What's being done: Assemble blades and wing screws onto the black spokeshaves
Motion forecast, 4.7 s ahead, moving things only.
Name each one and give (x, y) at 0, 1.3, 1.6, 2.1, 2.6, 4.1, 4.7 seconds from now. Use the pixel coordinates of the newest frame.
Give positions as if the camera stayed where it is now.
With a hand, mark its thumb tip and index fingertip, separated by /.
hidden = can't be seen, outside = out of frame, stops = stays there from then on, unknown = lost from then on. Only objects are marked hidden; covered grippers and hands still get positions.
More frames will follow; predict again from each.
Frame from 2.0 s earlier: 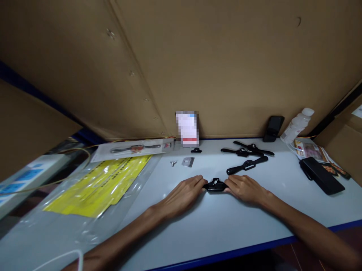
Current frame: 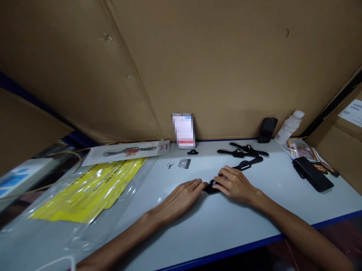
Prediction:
black spokeshave: (213, 187) (213, 187) (212, 186) (212, 187) (211, 186) (207, 192) (254, 176)
left hand: (200, 190)/(207, 191) (202, 190)/(207, 189) (200, 189)/(207, 186) (199, 189)/(206, 186) (200, 188)/(206, 182) (199, 185)/(205, 179) (191, 171)/(193, 163)
right hand: (212, 186)/(215, 183) (223, 189)/(221, 187) (221, 190)/(224, 185) (219, 191)/(225, 185) (220, 189)/(223, 184) (209, 198)/(212, 186) (256, 169)/(249, 163)

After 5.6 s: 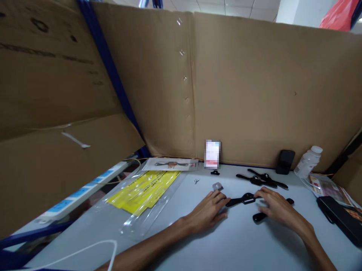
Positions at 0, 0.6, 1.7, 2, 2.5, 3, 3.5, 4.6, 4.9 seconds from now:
black spokeshave: (271, 211) (277, 206) (273, 196) (262, 190) stops
black spokeshave: (248, 199) (243, 202) (234, 226) (235, 226) (238, 226) (238, 227) (235, 224) (235, 221) (236, 220)
flat grey metal blade: (218, 187) (218, 187) (218, 187) (218, 187) (229, 192) (239, 197) (249, 201) (249, 205) (250, 200)
small black cap plate: (215, 172) (215, 172) (215, 172) (215, 172) (210, 172) (217, 182) (248, 198) (251, 193) (251, 193)
silver wing screw: (196, 181) (196, 181) (196, 181) (196, 181) (196, 181) (217, 191) (241, 201) stops
left hand: (228, 216)/(234, 201) (219, 208)/(226, 210) (222, 220)/(225, 224) (223, 221)/(226, 223) (225, 226)/(225, 223) (225, 231)/(223, 228) (223, 221)/(227, 225) (221, 216)/(231, 215) (220, 217)/(232, 215)
right hand: (261, 207)/(253, 200) (278, 212)/(268, 204) (285, 203)/(281, 197) (245, 187)/(243, 191) (207, 182)/(203, 178) (221, 194)/(213, 194) (248, 194)/(244, 187) (246, 215)/(250, 207) (251, 205)/(249, 201)

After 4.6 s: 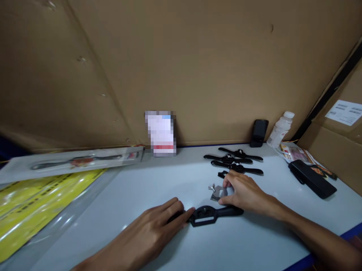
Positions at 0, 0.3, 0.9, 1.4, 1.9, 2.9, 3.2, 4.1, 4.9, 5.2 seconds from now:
flat grey metal blade: (219, 193) (222, 185) (205, 215) (205, 217) (205, 215) (196, 215) stops
small black cap plate: (223, 175) (223, 175) (223, 175) (223, 175) (223, 175) (220, 181) (206, 217) stops
silver wing screw: (212, 188) (212, 188) (212, 188) (212, 188) (212, 188) (212, 188) (212, 188) (212, 188) (216, 189) (219, 185)
left hand: (181, 218)/(198, 210) (179, 219)/(198, 210) (187, 224)/(198, 216) (189, 223)/(196, 220) (189, 224)/(195, 224) (187, 222)/(197, 220) (187, 224)/(196, 223) (186, 222)/(196, 223) (185, 221)/(197, 220) (183, 221)/(195, 220)
right hand: (219, 202)/(224, 190) (225, 189)/(222, 184) (210, 208)/(207, 214) (210, 208)/(207, 215) (210, 207)/(208, 215) (221, 180)/(222, 184) (207, 215)/(207, 222) (214, 192)/(211, 188) (215, 192)/(215, 192) (221, 187)/(218, 189)

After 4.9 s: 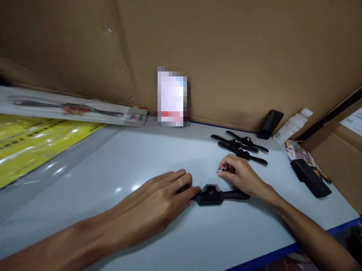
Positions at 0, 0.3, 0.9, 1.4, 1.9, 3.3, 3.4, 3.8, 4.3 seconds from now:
silver wing screw: (220, 170) (224, 166) (224, 165) (227, 165) (229, 165) (212, 191) (213, 190) (211, 189) (210, 188)
right hand: (219, 173)/(219, 173) (226, 169)/(222, 170) (225, 170)/(219, 164) (229, 166)/(227, 169) (228, 168)/(226, 171) (215, 189)/(216, 194) (216, 188)/(216, 194) (215, 185)/(214, 193) (210, 187)/(211, 196)

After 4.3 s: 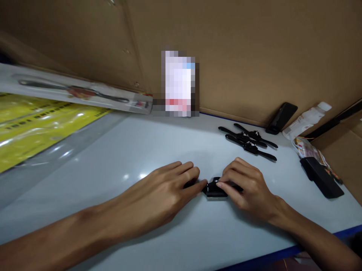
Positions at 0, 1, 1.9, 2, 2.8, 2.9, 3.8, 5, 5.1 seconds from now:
right hand: (218, 181)/(219, 190) (212, 178)/(219, 187) (217, 186)/(215, 183) (213, 185)/(220, 188) (216, 180)/(214, 188) (218, 177)/(215, 184) (213, 189)/(214, 191) (221, 186)/(214, 183) (221, 186)/(211, 186)

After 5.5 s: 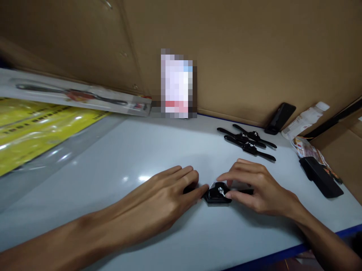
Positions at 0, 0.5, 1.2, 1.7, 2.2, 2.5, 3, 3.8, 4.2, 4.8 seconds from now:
left hand: (194, 189)/(207, 190) (195, 189)/(207, 190) (196, 189)/(206, 191) (193, 189)/(208, 191) (193, 190)/(206, 193) (194, 191)/(207, 192) (195, 191)/(207, 194) (194, 191)/(206, 194) (198, 193)/(206, 197) (200, 194)/(207, 197)
right hand: (224, 192)/(215, 184) (219, 183)/(221, 188) (221, 181)/(221, 191) (221, 178)/(217, 182) (217, 184)/(221, 190) (219, 181)/(223, 191) (224, 180)/(229, 198) (216, 186)/(225, 200) (218, 196)/(217, 194) (219, 185)/(229, 200)

